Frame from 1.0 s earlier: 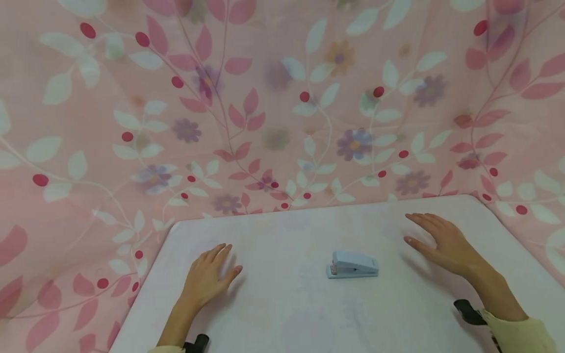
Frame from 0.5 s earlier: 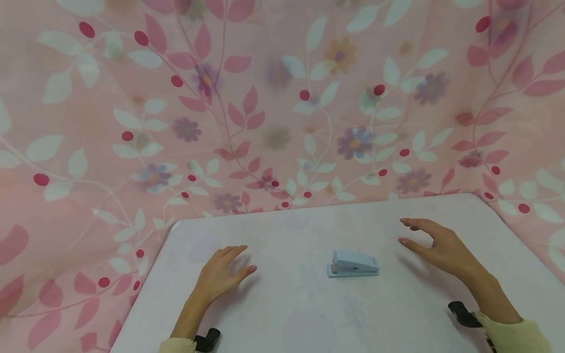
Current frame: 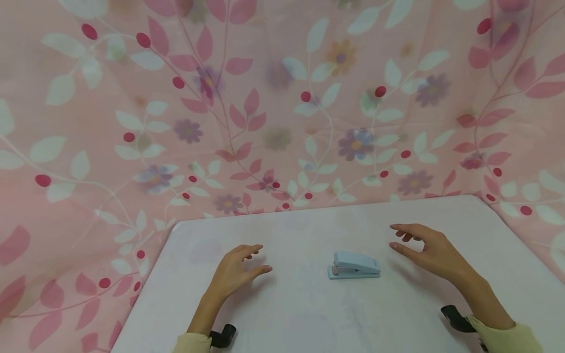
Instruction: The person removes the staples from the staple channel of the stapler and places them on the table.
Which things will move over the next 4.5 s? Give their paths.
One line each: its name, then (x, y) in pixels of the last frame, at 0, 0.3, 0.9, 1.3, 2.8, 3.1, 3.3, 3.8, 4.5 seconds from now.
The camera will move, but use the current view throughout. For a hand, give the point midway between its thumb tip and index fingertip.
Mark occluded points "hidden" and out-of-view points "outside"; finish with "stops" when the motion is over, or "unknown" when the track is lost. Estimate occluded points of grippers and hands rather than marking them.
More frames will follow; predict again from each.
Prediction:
left hand: (265, 259) (275, 262) (290, 266) (304, 268) (332, 267) (335, 267) stops
right hand: (392, 239) (387, 241) (376, 246) (369, 248) (350, 257) (346, 258) (344, 261) (340, 263) (340, 264)

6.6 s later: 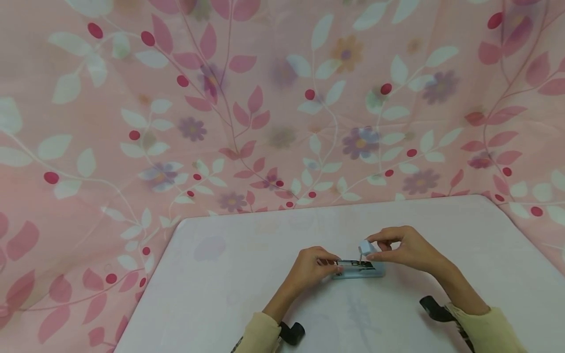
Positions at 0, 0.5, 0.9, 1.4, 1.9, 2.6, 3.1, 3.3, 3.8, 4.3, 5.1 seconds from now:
light blue stapler: (362, 267) (365, 267) (368, 266) (371, 266) (377, 267) (381, 267) stops
right hand: (369, 253) (380, 251) (388, 250) (398, 249) (417, 252) (426, 262) stops

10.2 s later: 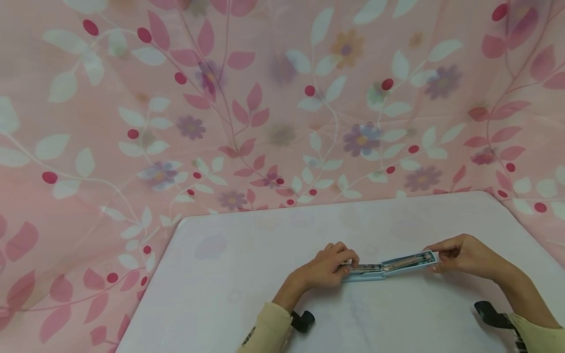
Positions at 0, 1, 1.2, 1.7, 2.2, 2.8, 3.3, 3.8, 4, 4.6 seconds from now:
strip of silver staples: hidden hidden hidden hidden hidden (344, 258) (346, 255) (338, 254) (329, 255) (306, 260)
left hand: (352, 270) (352, 268) (352, 267) (349, 264) (349, 264) (350, 261) (352, 261) (345, 260) (335, 260) (312, 264)

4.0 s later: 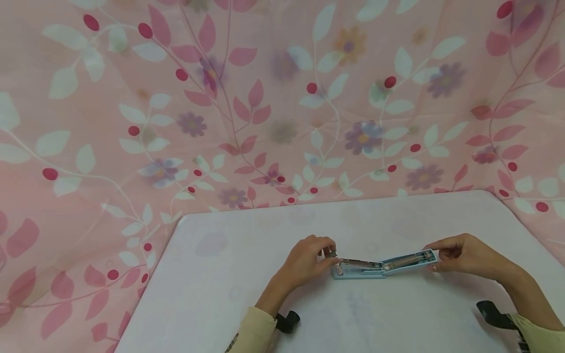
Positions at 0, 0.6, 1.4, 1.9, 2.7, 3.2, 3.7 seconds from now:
strip of silver staples: (330, 253) (307, 258) (296, 266) (295, 270) stops
left hand: (336, 259) (312, 262) (300, 271) (299, 277) stops

